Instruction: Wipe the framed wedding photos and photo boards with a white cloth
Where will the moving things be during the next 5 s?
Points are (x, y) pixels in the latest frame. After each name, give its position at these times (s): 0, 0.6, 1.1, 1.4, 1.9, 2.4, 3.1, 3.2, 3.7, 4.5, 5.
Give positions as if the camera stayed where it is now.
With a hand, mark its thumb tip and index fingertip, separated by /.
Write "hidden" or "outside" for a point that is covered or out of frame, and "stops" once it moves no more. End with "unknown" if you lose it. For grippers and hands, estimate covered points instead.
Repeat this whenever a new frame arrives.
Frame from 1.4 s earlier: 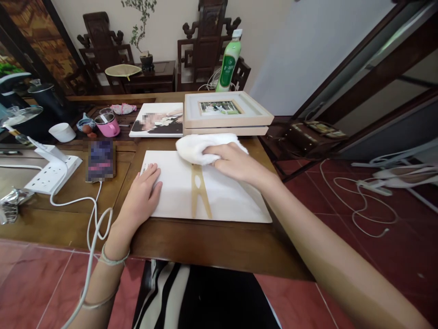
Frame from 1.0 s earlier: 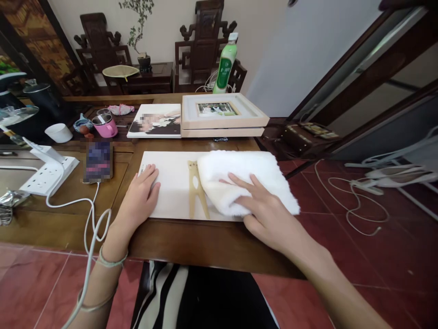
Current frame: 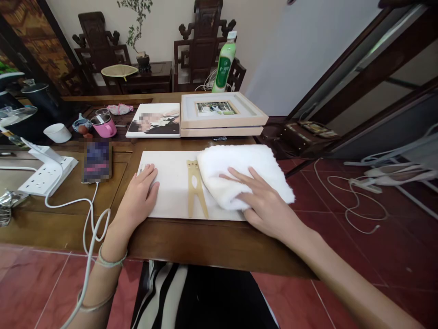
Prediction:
white fluffy cloth: (242, 175) (246, 179) (236, 156) (251, 183) (245, 177) (236, 156) (242, 181) (237, 171) (231, 157) (229, 167) (223, 161)
right hand: (251, 206)/(231, 207) (259, 209)/(246, 218) (238, 181)/(217, 176) (261, 218)/(248, 225) (258, 205)/(234, 205) (241, 179)/(221, 176) (254, 213)/(231, 213) (245, 198)/(221, 195) (229, 181)/(209, 175) (232, 190)/(208, 184) (221, 185)/(199, 177)

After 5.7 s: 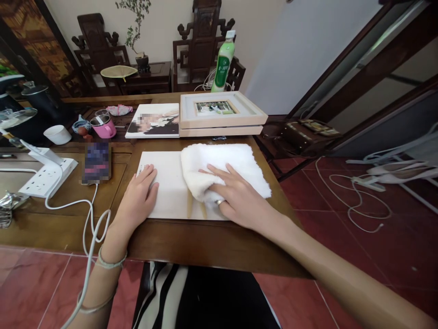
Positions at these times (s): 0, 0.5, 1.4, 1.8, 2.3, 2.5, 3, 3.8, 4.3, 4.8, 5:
white fluffy cloth: (222, 172) (217, 155) (220, 168) (214, 158) (219, 187) (215, 173) (213, 168) (210, 164) (215, 186) (212, 171) (209, 168)
right hand: (225, 198)/(200, 190) (216, 176)/(195, 167) (221, 194)/(196, 184) (212, 178)/(190, 169) (229, 220)/(201, 214) (222, 202)/(193, 194) (214, 192)/(188, 182) (213, 188)/(186, 178) (223, 217)/(197, 214) (220, 199)/(190, 190) (212, 195)/(185, 186)

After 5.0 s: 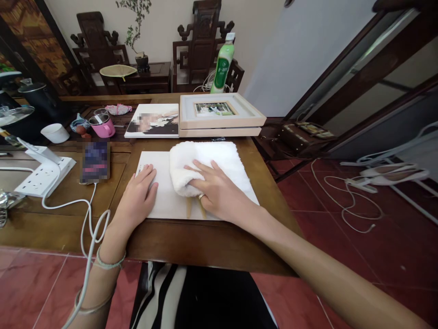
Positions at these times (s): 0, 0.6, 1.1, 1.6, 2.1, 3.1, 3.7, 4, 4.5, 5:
white fluffy cloth: (209, 168) (215, 187) (210, 165) (214, 196) (209, 167) (215, 183) (216, 188) (217, 178) (218, 194) (216, 173)
right hand: (211, 195)/(185, 186) (231, 219)/(199, 213) (215, 190)/(186, 181) (227, 231)/(197, 228) (216, 194)/(187, 184) (229, 217)/(199, 211) (231, 219)/(201, 215) (225, 206)/(198, 200) (232, 229)/(204, 225) (222, 202)/(197, 196)

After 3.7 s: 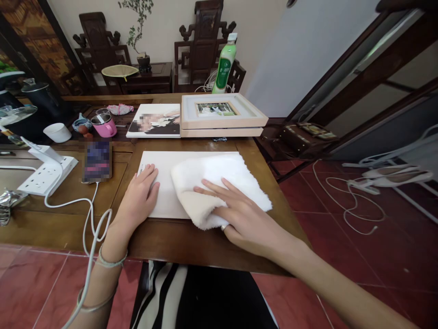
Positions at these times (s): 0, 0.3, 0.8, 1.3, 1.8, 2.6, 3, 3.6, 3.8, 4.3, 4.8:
white fluffy cloth: (217, 188) (219, 179) (219, 194) (217, 173) (221, 203) (224, 177) (233, 202) (216, 160) (222, 171) (230, 205) (208, 167)
right hand: (232, 220)/(202, 215) (226, 207)/(199, 200) (233, 229)/(205, 225) (223, 203)/(198, 196) (248, 233)/(219, 241) (237, 209)/(215, 211) (261, 241)/(234, 247) (223, 182)/(201, 179) (229, 200)/(205, 196) (246, 239)/(211, 234) (205, 195)/(182, 186)

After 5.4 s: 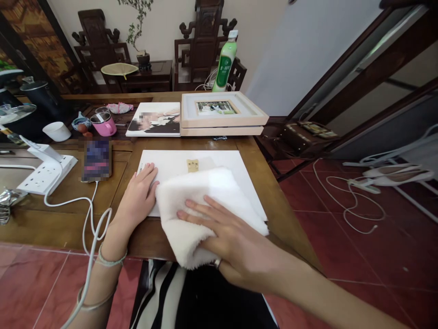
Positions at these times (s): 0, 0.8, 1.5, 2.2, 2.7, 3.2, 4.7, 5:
white fluffy cloth: (207, 212) (200, 189) (202, 161) (224, 197) (232, 160) (253, 211) (230, 151) (252, 205)
right hand: (221, 251)/(187, 244) (207, 224)/(185, 223) (208, 185)/(185, 177) (248, 231)/(214, 226) (230, 184)/(212, 179) (276, 250)/(252, 255) (229, 171)/(214, 169) (261, 242)/(239, 241)

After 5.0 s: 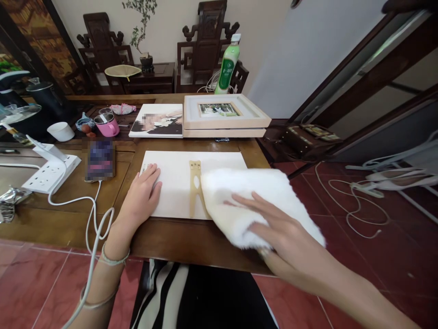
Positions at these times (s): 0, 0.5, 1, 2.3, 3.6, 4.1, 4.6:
white fluffy cloth: (257, 206) (231, 165) (216, 219) (200, 165) (257, 207) (235, 154) (258, 206)
right hand: (266, 243)/(244, 242) (223, 185)/(203, 180) (215, 250)/(186, 242) (207, 192)/(183, 185) (268, 239)/(239, 234) (224, 173)/(212, 170) (263, 237)/(243, 241)

